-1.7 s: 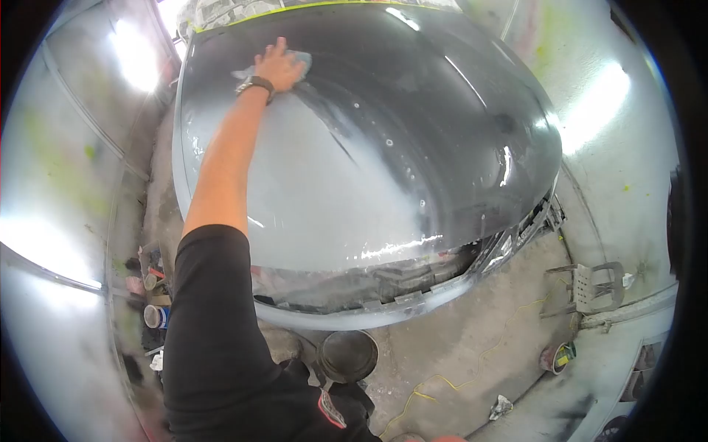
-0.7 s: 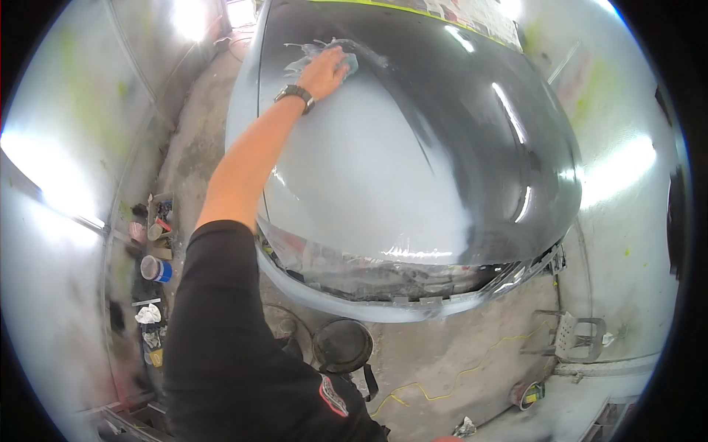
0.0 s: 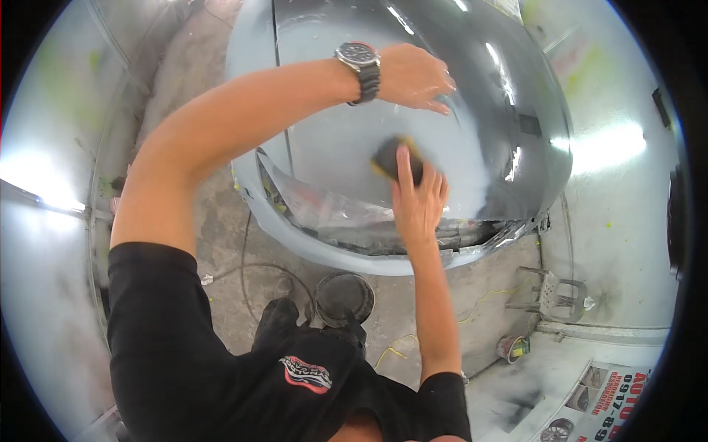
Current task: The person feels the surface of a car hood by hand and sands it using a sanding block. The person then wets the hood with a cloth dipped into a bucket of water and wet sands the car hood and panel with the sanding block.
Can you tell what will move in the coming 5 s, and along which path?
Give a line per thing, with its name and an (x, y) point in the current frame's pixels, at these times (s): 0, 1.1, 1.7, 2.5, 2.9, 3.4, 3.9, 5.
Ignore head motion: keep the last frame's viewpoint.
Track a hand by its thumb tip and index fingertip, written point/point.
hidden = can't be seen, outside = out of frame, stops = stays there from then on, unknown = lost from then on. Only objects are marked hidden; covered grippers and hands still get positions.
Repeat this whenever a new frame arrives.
black and yellow sanding block: (397, 160) (369, 43) (355, 20) (374, 52) (392, 111) (404, 108) (418, 99) (426, 106)
left hand: (446, 111)/(437, 86) (291, 61)/(264, 49) (286, 65)/(259, 54) (291, 61)/(264, 50) stops
right hand: (395, 183)/(400, 149) (368, 62)/(370, 29) (355, 39)/(359, 9) (375, 69)/(369, 36) (390, 117)/(383, 80) (402, 124)/(397, 89) (414, 120)/(417, 85) (420, 122)/(423, 86)

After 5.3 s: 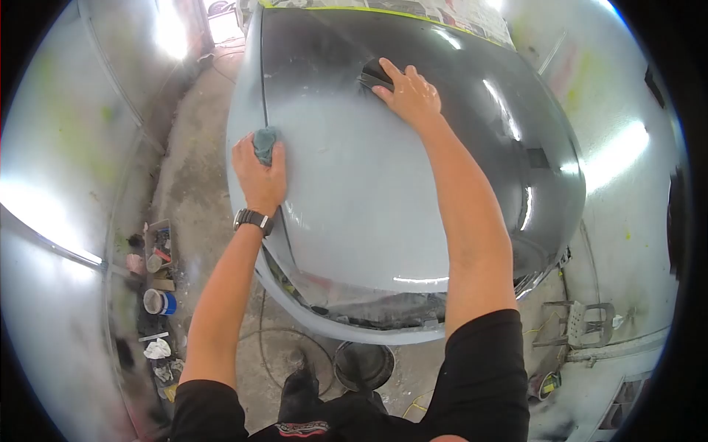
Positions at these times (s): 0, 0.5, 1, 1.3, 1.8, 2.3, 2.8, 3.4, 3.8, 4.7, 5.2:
black and yellow sanding block: (378, 76) (375, 104) (367, 133) (376, 184) (356, 136) (329, 82) (320, 59) (329, 79) (352, 68) (403, 161) (392, 112)
right hand: (379, 89)/(384, 63) (377, 127)/(375, 91) (370, 150)/(365, 111) (379, 201)/(370, 163) (360, 160)/(353, 121) (333, 100)/(327, 68) (322, 69)/(321, 45) (334, 97)/(329, 67) (352, 80)/(351, 52) (407, 181)/(399, 142) (392, 135)/(391, 98)

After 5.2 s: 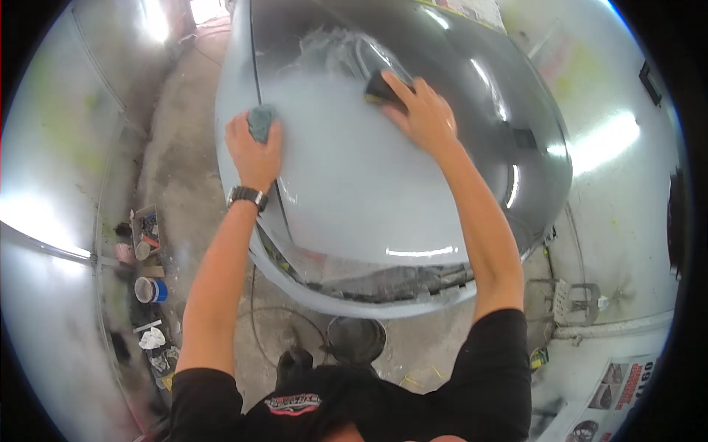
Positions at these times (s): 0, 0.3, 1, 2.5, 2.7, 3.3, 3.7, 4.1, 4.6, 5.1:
black and yellow sanding block: (387, 91) (439, 210) (378, 117) (341, 91) (345, 110) (351, 205) (319, 121) (369, 102) (376, 118) (410, 144)
right hand: (387, 112)/(386, 77) (430, 224)/(439, 193) (378, 137)/(379, 102) (341, 109)/(345, 75) (347, 133)/(347, 95) (354, 210)/(347, 182) (324, 147)/(321, 106) (366, 120)/(369, 86) (376, 139)/(376, 105) (407, 163)/(408, 125)

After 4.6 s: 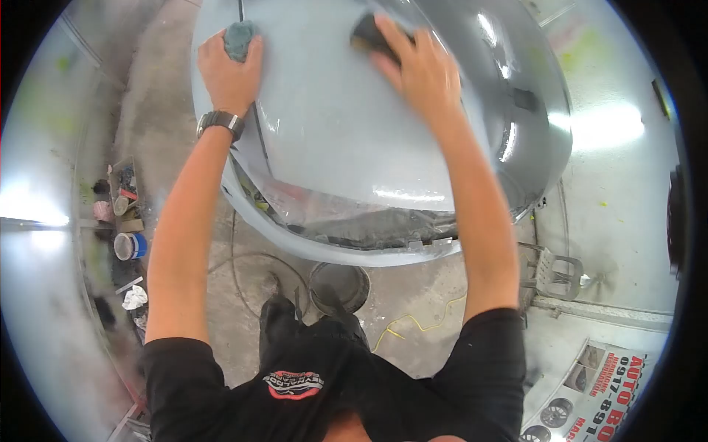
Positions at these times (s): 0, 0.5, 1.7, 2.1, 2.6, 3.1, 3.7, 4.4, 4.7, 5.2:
blue-gray cloth: (238, 40) (238, 40) (237, 39) (239, 39) (240, 40) (240, 40) (384, 83) (415, 144) (310, 24) outside
black and yellow sanding block: (379, 38) (417, 70) (442, 52) (437, 129) (386, 97) (377, 108) (390, 301) (450, 245) (458, 159) (472, 104)
left hand: (261, 39)/(230, 31) (259, 39)/(232, 30) (260, 36)/(230, 28) (255, 38)/(226, 31) (254, 39)/(226, 30) (255, 39)/(226, 28) (389, 100)/(395, 70) (393, 155)/(427, 144) (313, 32)/(325, 11) outside
right hand: (377, 61)/(380, 23) (412, 92)/(418, 48) (436, 71)/(447, 34) (433, 149)/(434, 110) (383, 113)/(376, 68) (373, 131)/(378, 87) (390, 299)/(404, 286) (441, 247)/(469, 234) (438, 161)/(480, 157) (448, 108)/(485, 105)

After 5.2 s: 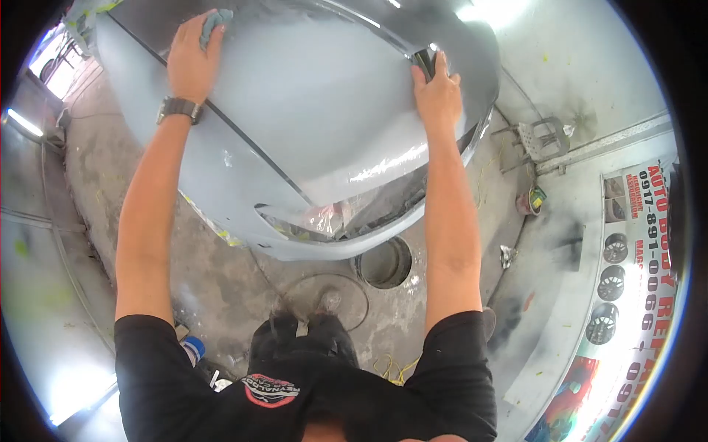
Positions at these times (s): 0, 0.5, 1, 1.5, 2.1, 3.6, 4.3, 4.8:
blue-gray cloth: (216, 24) (162, 34) (162, 37) (162, 36) (160, 38) (139, 73) stops
black and yellow sanding block: (426, 63) (431, 64) (448, 79) (285, 12) (232, 22) (194, 27) (214, 39) (208, 15)
left hand: (218, 25)/(211, 12) (167, 32)/(157, 28) (167, 32)/(155, 31) (167, 31)/(157, 30) (169, 33)/(157, 30) (144, 67)/(133, 67) unknown
right hand: (410, 76)/(435, 59) (421, 70)/(444, 55) (437, 83)/(461, 69) (292, 35)/(285, 0) (236, 40)/(227, 9) (196, 43)/(186, 14) (217, 59)/(204, 28) (208, 28)/(204, 1)

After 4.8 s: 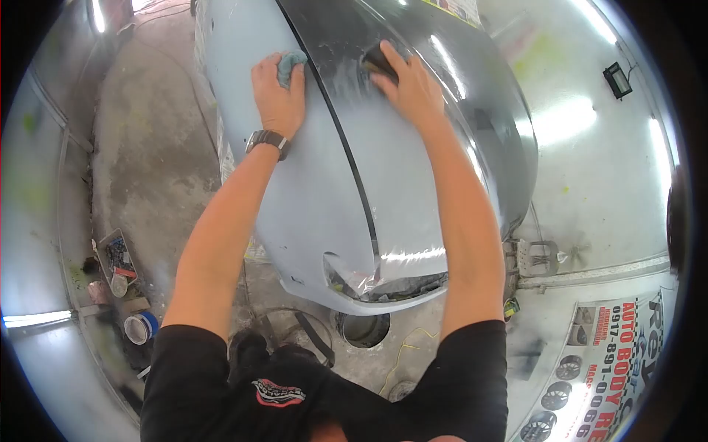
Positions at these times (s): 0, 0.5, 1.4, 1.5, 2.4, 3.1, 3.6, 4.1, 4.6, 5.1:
blue-gray cloth: (290, 66) (289, 67) (287, 79) (287, 76) (281, 66) (280, 78) (278, 78) (277, 78) (276, 78) (286, 63)
black and yellow sanding block: (382, 64) (346, 64) (390, 225) (364, 145) (381, 210) (397, 235) (389, 260) (406, 245) (405, 248) (413, 231)
left hand: (300, 66)/(286, 55) (301, 65)/(287, 55) (297, 69)/(282, 57) (296, 65)/(281, 53) (290, 65)/(274, 56) (289, 66)/(273, 58) (289, 65)/(274, 58) (290, 67)/(273, 59) (286, 64)/(269, 58) (297, 64)/(284, 54)
right hand: (375, 77)/(385, 47) (339, 86)/(346, 47) (377, 230)/(387, 200) (353, 161)/(358, 122) (369, 220)/(373, 185) (380, 244)/(395, 219) (379, 258)/(389, 236) (395, 250)/(411, 223) (391, 249)/(404, 226) (401, 238)/(419, 213)

